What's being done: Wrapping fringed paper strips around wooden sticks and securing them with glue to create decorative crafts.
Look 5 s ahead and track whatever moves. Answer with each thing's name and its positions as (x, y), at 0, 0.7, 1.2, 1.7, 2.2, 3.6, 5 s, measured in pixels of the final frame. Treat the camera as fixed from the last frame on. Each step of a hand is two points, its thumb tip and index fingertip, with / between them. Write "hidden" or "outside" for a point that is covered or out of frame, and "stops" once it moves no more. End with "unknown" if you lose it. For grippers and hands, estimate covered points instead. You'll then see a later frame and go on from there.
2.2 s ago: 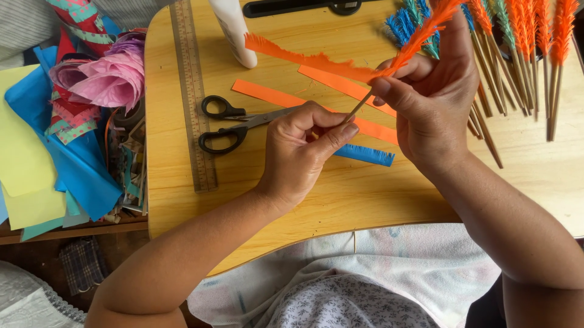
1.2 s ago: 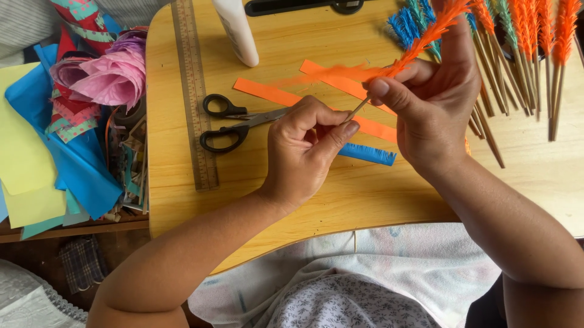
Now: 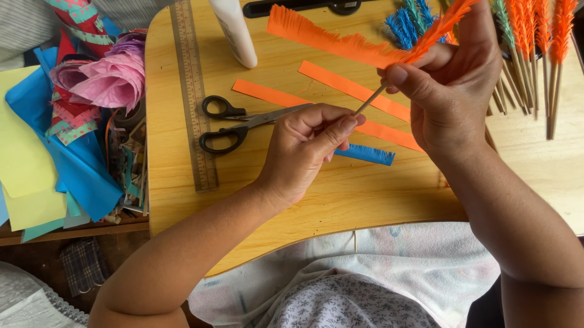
wooden stick with orange fringed paper strip: (407, 58) (403, 64) (409, 63) (377, 48) (385, 59) (343, 92) (328, 91)
left hand: (352, 122)/(361, 119) (354, 124)/(360, 123) (354, 122)/(359, 128) (338, 106)/(345, 112) (345, 111)/(348, 122) (338, 99)/(339, 95) (321, 84)/(315, 88)
right hand: (383, 71)/outside (388, 80)/outside (356, 98)/(361, 89) (372, 79)/(387, 33) (391, 61)/(392, 27) (344, 98)/(360, 62) (320, 123)/(335, 77)

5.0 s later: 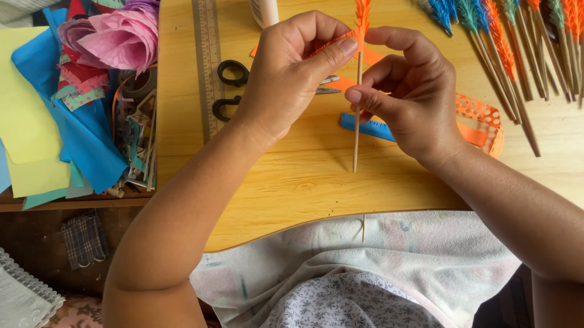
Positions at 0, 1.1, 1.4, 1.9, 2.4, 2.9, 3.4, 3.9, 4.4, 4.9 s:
left hand: (356, 42)/(348, 47) (350, 46)/(346, 52) (350, 44)/(346, 51) (352, 42)/(345, 51) (350, 43)/(344, 51) (352, 51)/(346, 58) stops

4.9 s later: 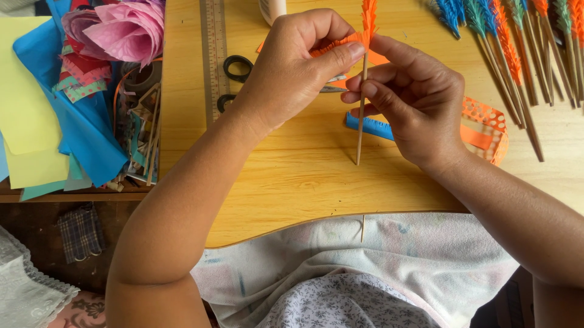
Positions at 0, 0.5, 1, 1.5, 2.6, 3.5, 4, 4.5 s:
left hand: (362, 45)/(354, 56) (361, 47)/(352, 56) (366, 41)/(360, 54) (367, 46)/(362, 53) (373, 45)/(365, 57) (373, 45)/(363, 54) (368, 42)/(366, 45) (368, 43)/(366, 48)
right hand: (364, 87)/(373, 39) (367, 89)/(370, 41) (363, 89)/(375, 40) (371, 84)/(376, 41) (374, 82)/(380, 44) (370, 83)/(378, 50) (363, 87)/(381, 43) (364, 91)/(380, 45)

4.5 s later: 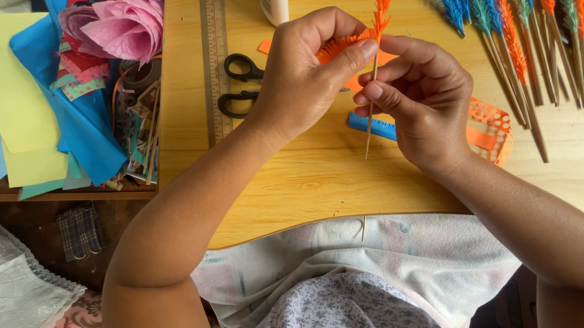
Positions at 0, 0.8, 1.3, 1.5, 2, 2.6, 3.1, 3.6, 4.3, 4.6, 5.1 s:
wooden stick with orange fringed paper strip: (377, 47) (378, 45) (384, 42) (385, 43) (388, 42) (386, 43) (388, 45) (396, 39) (411, 25) (411, 27) (408, 31)
left hand: (373, 42)/(370, 47) (371, 43)/(365, 35) (368, 36)/(344, 20) (367, 36)/(345, 21) (373, 41)/(348, 18) (373, 42)/(357, 3) (376, 44)/(352, 28) (374, 50)/(357, 4) (381, 51)/(370, 60) stops
right hand: (368, 91)/(384, 44) (369, 83)/(387, 40) (374, 77)/(392, 35) (376, 77)/(393, 35) (389, 66)/(400, 33) (389, 68)/(393, 34) (384, 73)/(395, 39) (390, 66)/(400, 30) (402, 52)/(418, 17) (403, 54)/(419, 18) (405, 54)/(416, 26)

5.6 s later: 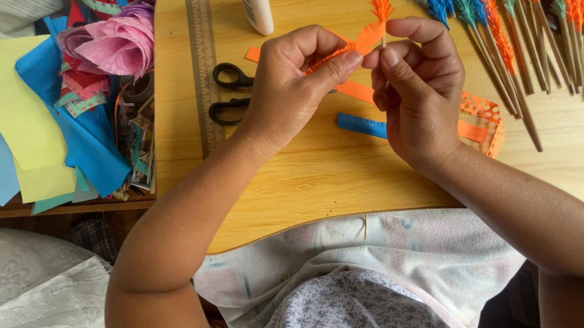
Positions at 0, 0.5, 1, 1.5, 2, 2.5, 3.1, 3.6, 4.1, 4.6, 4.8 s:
wooden stick with orange fringed paper strip: (382, 35) (381, 38) (379, 39) (380, 40) (367, 46) (364, 48) (359, 50) (364, 48) stops
right hand: (385, 50)/(394, 30) (378, 61)/(386, 48) (377, 60)/(387, 43) (374, 61)/(391, 36) (365, 68)/(376, 50) (365, 71)/(372, 51) (365, 67)/(368, 54) (368, 67)/(371, 45) (373, 65)/(371, 43) (374, 64)/(387, 58) (378, 63)/(382, 62)

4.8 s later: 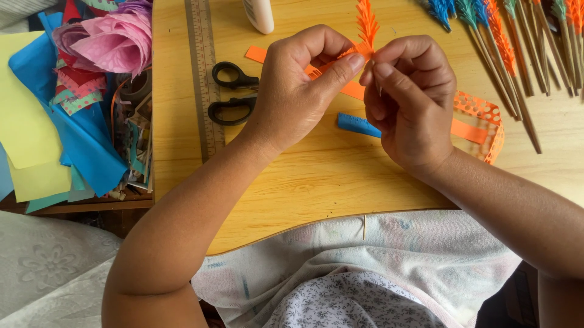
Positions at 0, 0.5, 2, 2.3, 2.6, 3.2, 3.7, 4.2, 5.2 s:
wooden stick with orange fringed paper strip: (370, 49) (378, 48) (430, 26) (431, 30) (431, 32) (431, 32) (427, 38) (428, 31) (430, 29)
left hand: (360, 55)/(353, 71) (365, 60)/(357, 69) (397, 114)/(394, 119) (397, 112)/(390, 117) (394, 109)/(384, 116) (392, 111)/(379, 116) (391, 111)/(375, 116) (390, 115)/(371, 116) (390, 113)/(368, 114)
right hand: (381, 63)/(385, 62) (377, 58)/(384, 64) (420, 36)/(426, 33) (417, 39)/(420, 29) (416, 40)/(423, 28) (414, 42)/(429, 41) (412, 49)/(428, 43) (416, 41)/(423, 45) (410, 40)/(418, 45)

